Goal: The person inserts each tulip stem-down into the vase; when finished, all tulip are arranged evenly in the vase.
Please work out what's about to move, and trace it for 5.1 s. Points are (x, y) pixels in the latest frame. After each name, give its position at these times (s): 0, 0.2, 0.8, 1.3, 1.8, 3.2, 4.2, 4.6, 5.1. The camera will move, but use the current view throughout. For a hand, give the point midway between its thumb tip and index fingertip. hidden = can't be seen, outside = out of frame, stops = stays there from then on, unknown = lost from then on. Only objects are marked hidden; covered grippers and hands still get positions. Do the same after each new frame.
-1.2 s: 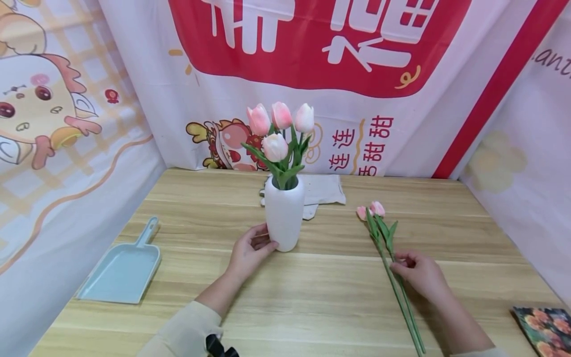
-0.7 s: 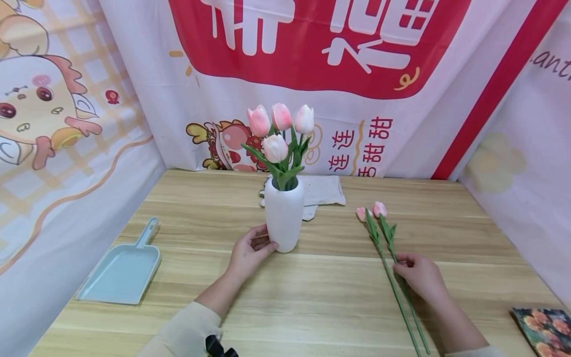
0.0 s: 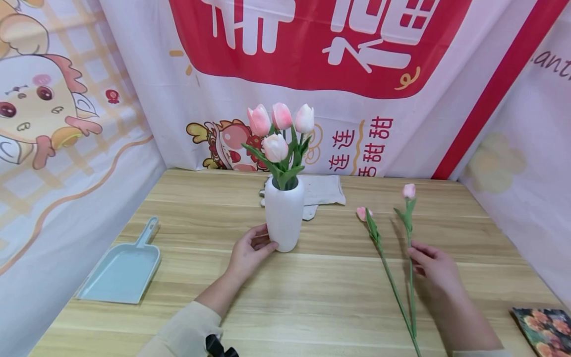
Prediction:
pale pink tulip: (410, 253) (414, 244) (411, 221) (408, 209) (409, 189) (351, 140) (287, 170) stops
right hand: (400, 245) (407, 240) (398, 222) (393, 209) (394, 189) (321, 159) (288, 173) (303, 172) (348, 193)

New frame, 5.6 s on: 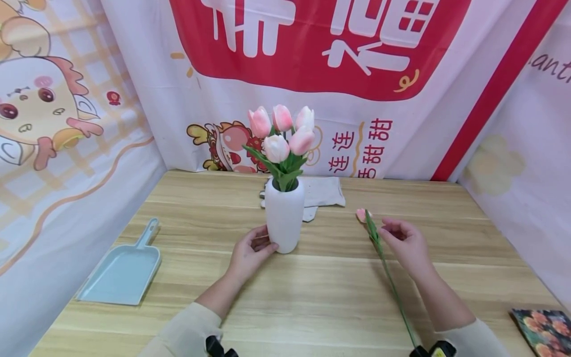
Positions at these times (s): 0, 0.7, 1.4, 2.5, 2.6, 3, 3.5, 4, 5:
pink tulip: (386, 269) (386, 269) (387, 269) (393, 241) (393, 240) (397, 229) (406, 207) (406, 177) (369, 131)
right hand: (375, 225) (376, 254) (376, 261) (388, 233) (390, 232) (392, 225) (401, 203) (399, 173) (347, 143)

